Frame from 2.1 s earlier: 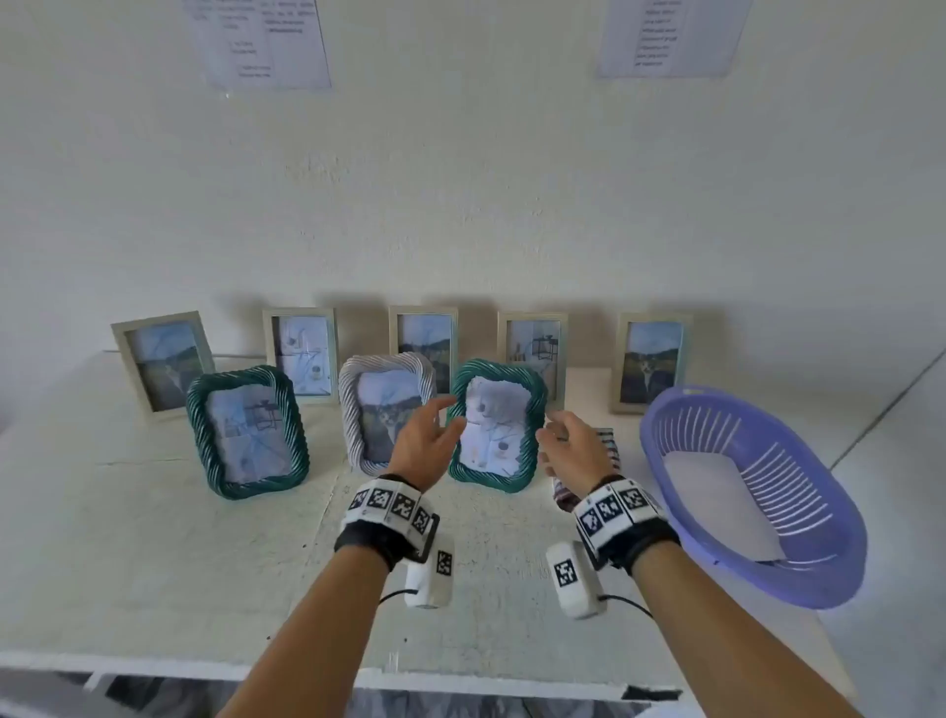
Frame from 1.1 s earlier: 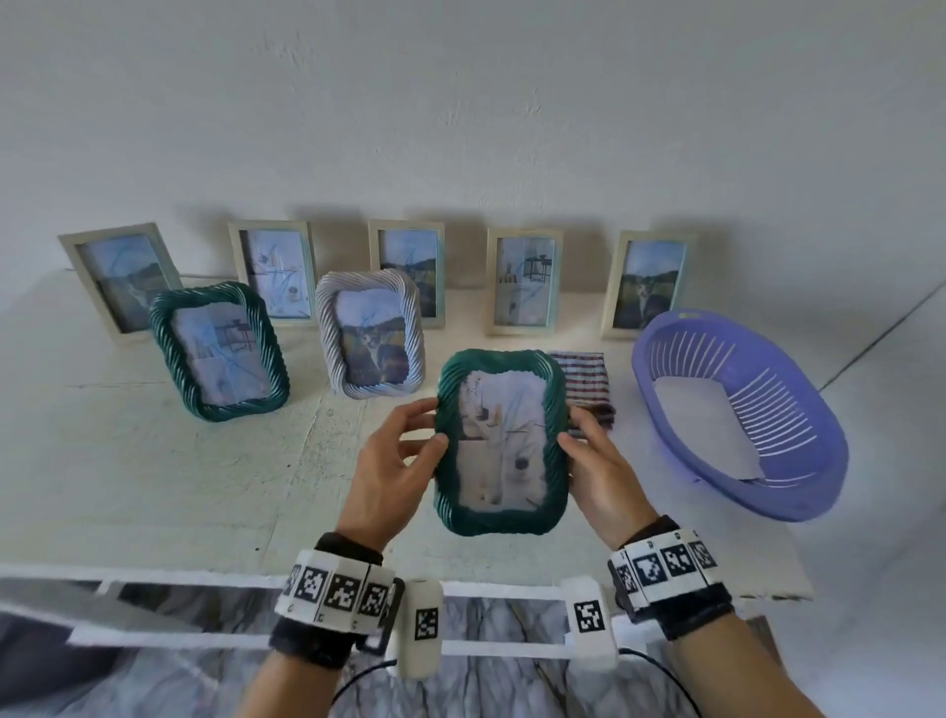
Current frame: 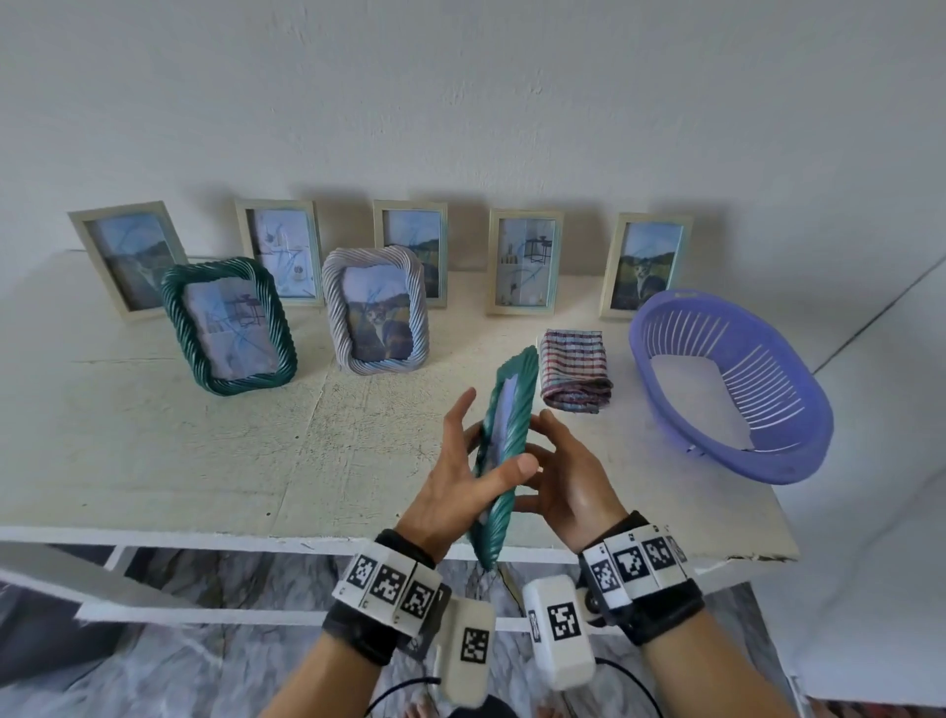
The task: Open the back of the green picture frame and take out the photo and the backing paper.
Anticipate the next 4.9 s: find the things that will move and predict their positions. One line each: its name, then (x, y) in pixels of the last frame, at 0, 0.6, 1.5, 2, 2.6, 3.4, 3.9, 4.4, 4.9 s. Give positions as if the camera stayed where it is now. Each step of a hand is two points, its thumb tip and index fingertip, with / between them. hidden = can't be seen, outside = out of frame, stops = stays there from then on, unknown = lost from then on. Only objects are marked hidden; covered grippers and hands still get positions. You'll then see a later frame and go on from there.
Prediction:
green rope-pattern picture frame: (506, 452) (498, 452) (497, 479) stops
brown backing board with stand: hidden (496, 457) (496, 481) stops
left hand: (537, 465)/(478, 387) (452, 446)/(445, 432) (448, 461)/(440, 471) (453, 423)/(439, 423) (462, 419)/(449, 422) (489, 494)/(448, 438) (490, 496)/(449, 437) (478, 494)/(446, 432) (459, 513)/(444, 439)
right hand: (539, 412)/(507, 418) (553, 429)/(547, 429) (545, 455)/(529, 430) (510, 481)/(513, 444) (508, 485)/(512, 444) (549, 517)/(523, 521) (561, 516)/(552, 541) (537, 513)/(511, 490) (536, 510)/(512, 493)

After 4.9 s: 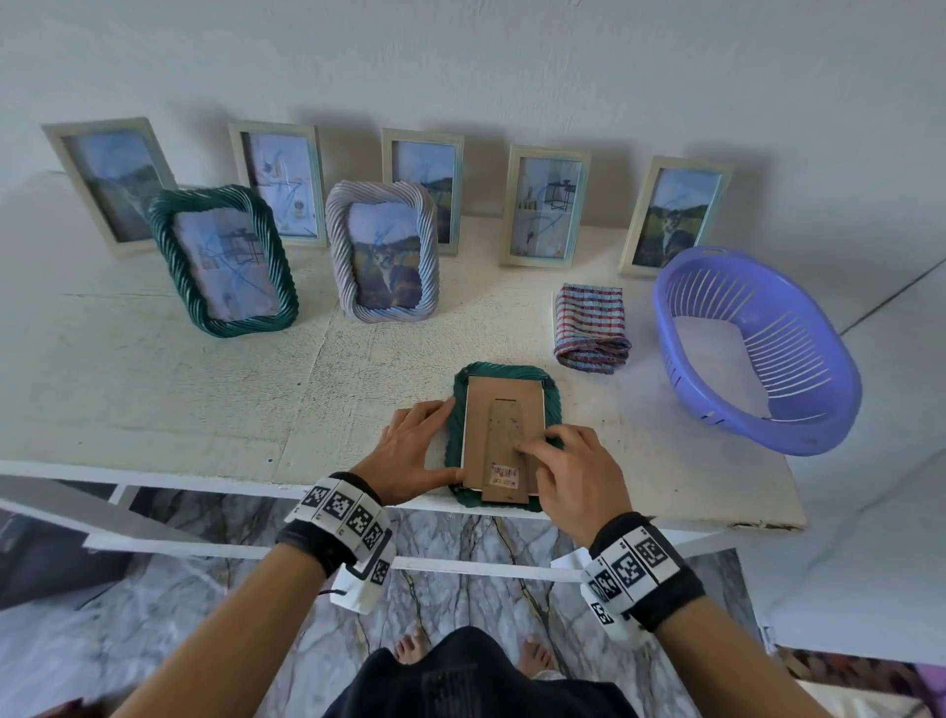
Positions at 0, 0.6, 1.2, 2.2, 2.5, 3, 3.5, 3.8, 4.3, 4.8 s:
brown backing board with stand: (503, 438) (501, 430) (638, 441) (607, 455) stops
pale still-life photo: hidden hidden (504, 432) (504, 432) (504, 432) (505, 430) (506, 428) (510, 419) (602, 414) (666, 464)
left hand: (467, 469)/(452, 393) (455, 473)/(461, 424) (457, 471)/(462, 424) (455, 473)/(463, 424) (456, 472)/(463, 424) (461, 461)/(464, 429) (466, 450)/(463, 441) (459, 456)/(466, 443) (467, 466)/(467, 445) (475, 431)/(473, 408)
right hand: (544, 469)/(520, 451) (486, 445)/(516, 413) (652, 439)/(642, 418) (487, 486)/(499, 461) (500, 482)/(509, 477) (503, 482)/(510, 479) (480, 480)/(504, 471) (499, 456)/(508, 457) (625, 435)/(630, 419) (706, 499)/(710, 479)

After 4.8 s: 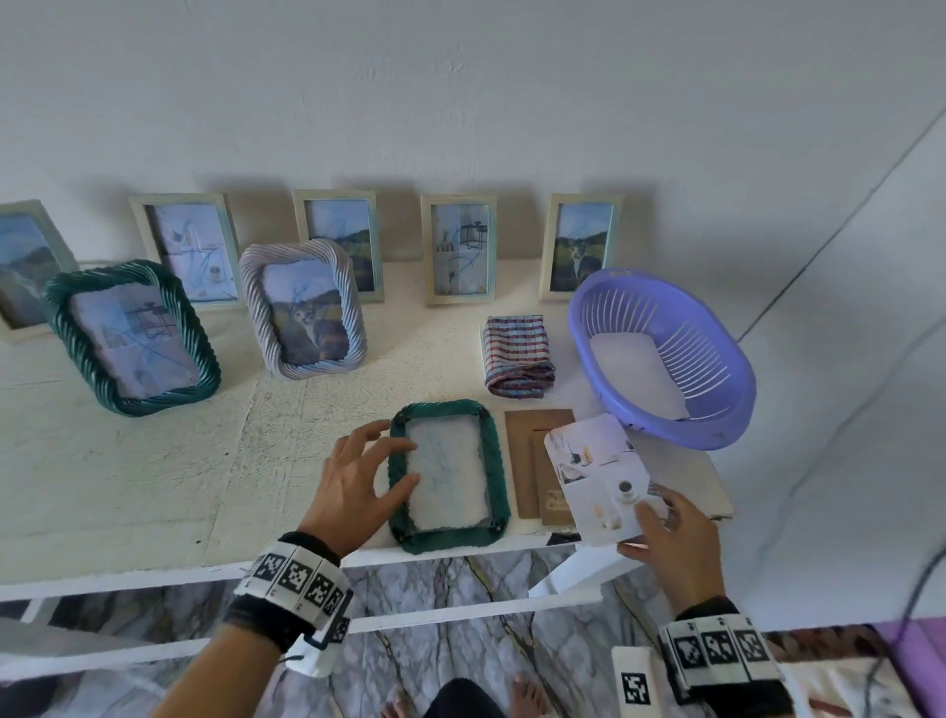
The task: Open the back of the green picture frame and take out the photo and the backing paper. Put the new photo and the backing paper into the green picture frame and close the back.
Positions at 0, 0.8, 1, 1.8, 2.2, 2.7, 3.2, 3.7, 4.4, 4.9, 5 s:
pale still-life photo: (603, 478) (654, 474) (647, 455) stops
landscape photo with white back: (637, 376) (637, 376) (637, 376) (637, 376) (635, 385) (637, 371) (630, 295) (492, 411) (447, 458) stops
left hand: (414, 474)/(413, 450) (620, 394)/(621, 380) (615, 403)/(616, 388) (601, 407)/(599, 389) (595, 407)/(601, 385) (592, 407)/(604, 382) (555, 356)/(557, 334) (447, 413)/(445, 404) (410, 459)/(401, 454) (413, 464)/(401, 452) (411, 463)/(402, 444)
right hand: (643, 506)/(645, 486) (691, 527)/(683, 491) (678, 487)/(669, 458) (656, 328)/(650, 314) (632, 349)/(622, 325) (639, 322)/(636, 316) (661, 240)/(632, 242) (518, 340)/(500, 335) (479, 449)/(485, 436) (480, 454)/(487, 445) (479, 453)/(484, 446)

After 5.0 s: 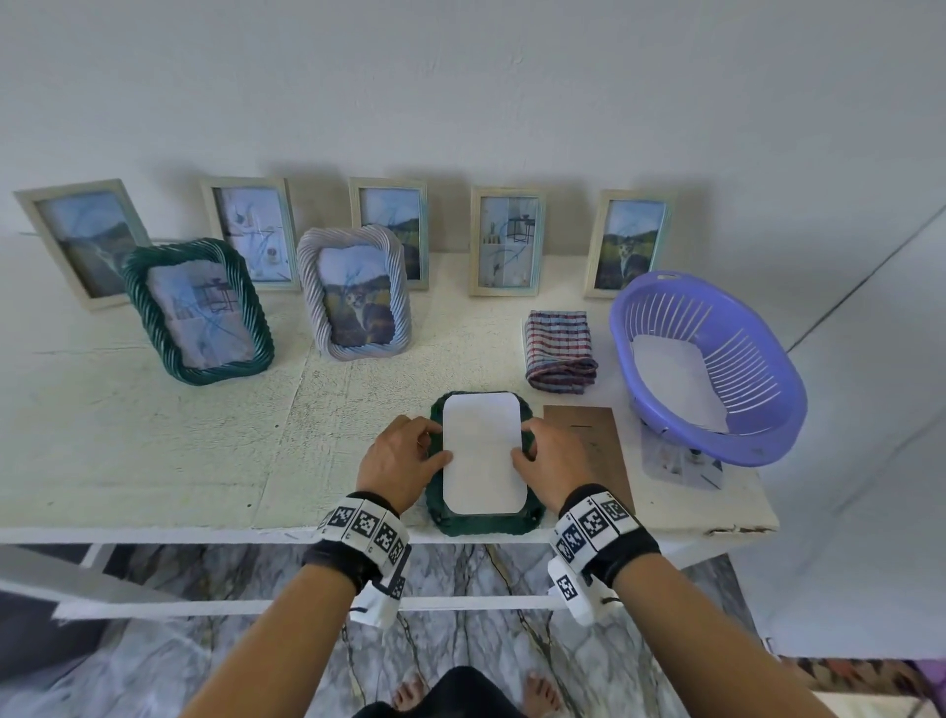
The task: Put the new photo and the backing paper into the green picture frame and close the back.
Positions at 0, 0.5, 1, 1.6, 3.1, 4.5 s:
brown backing board with stand: (588, 460) (588, 460) (586, 461) (557, 455) (484, 463) (484, 464)
left hand: (447, 449)/(438, 430) (447, 452)/(440, 432) (442, 453)/(435, 432) (441, 457)/(436, 437) (486, 489)/(491, 455) (487, 498)/(490, 476)
right hand: (514, 444)/(519, 438) (514, 449)/(514, 429) (545, 432)/(561, 427) (534, 443)/(572, 443) (522, 474)/(534, 477) (530, 518)/(532, 515)

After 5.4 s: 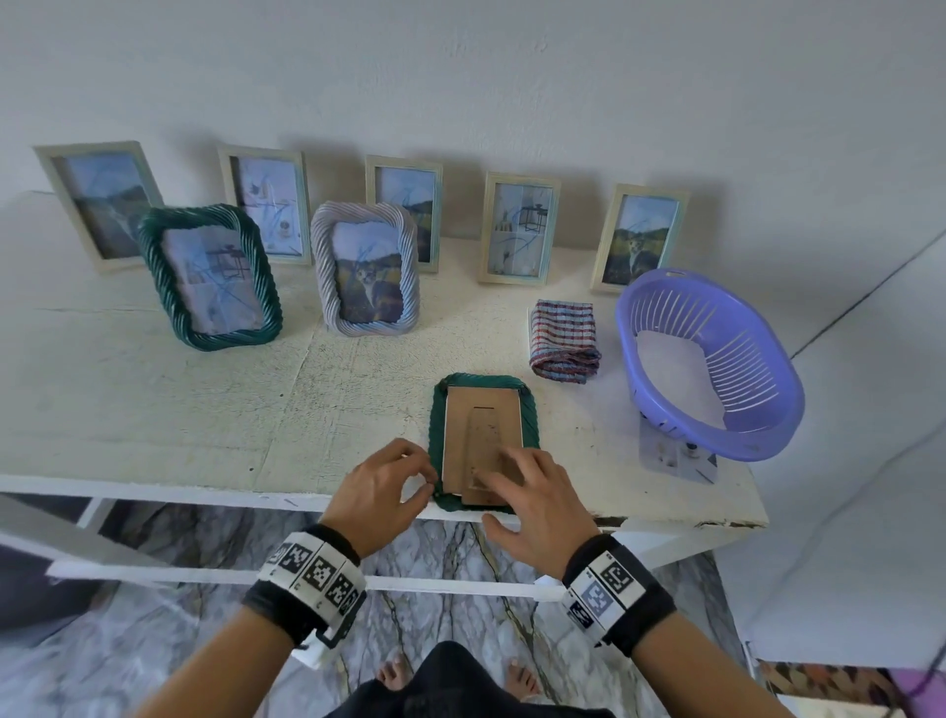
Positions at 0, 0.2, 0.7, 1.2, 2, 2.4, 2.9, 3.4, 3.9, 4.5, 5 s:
left hand: (429, 484)/(432, 481) (429, 503)/(434, 489) (428, 505)/(440, 483) (426, 507)/(443, 485) (466, 441)/(466, 422) (505, 444)/(501, 426) (501, 444)/(501, 424) (463, 402)/(462, 385) (454, 403)/(440, 390) (452, 403)/(446, 391) (424, 424)/(416, 396)
right hand: (488, 518)/(483, 484) (495, 519)/(484, 482) (494, 518)/(482, 478) (495, 516)/(483, 479) (498, 459)/(507, 408) (514, 416)/(527, 390) (524, 415)/(516, 390) (500, 454)/(500, 409) (496, 463)/(496, 414) (496, 461)/(496, 413) (477, 453)/(485, 419)

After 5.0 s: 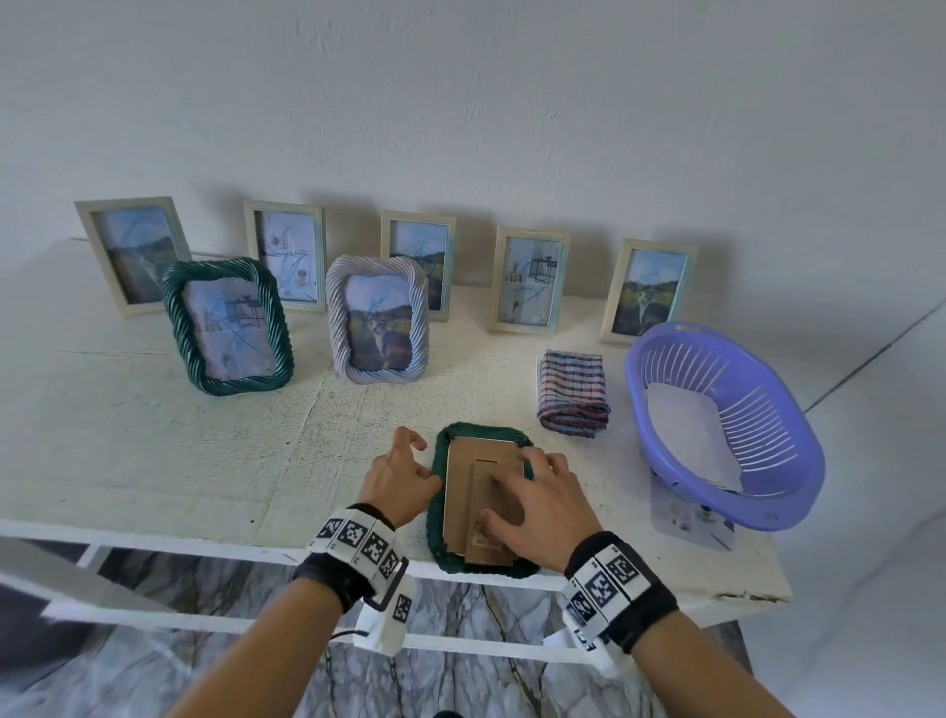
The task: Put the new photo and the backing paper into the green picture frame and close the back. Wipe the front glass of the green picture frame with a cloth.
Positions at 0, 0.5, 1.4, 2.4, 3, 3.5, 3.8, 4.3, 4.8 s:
green rope-pattern picture frame: (485, 499) (525, 476) (480, 486) stops
landscape photo with white back: hidden (519, 479) (479, 484) stops
folded striped cloth: (572, 392) (572, 392) (567, 378) (521, 406) (505, 434) (486, 473) (486, 471) (482, 486) (476, 446)
left hand: (429, 478)/(422, 449) (463, 435)/(465, 437) (422, 506)/(437, 474) (437, 475)/(445, 437) (439, 493)/(449, 435) (439, 495)/(449, 435) (440, 495)/(450, 436) (439, 495)/(450, 436) (439, 496)/(441, 422)
right hand: (482, 512)/(491, 474) (550, 465)/(544, 452) (543, 386)/(552, 373) (529, 439)/(513, 402) (512, 458)/(495, 421) (501, 493)/(479, 462) (500, 492)/(480, 459) (496, 510)/(477, 474) (481, 469)/(471, 435)

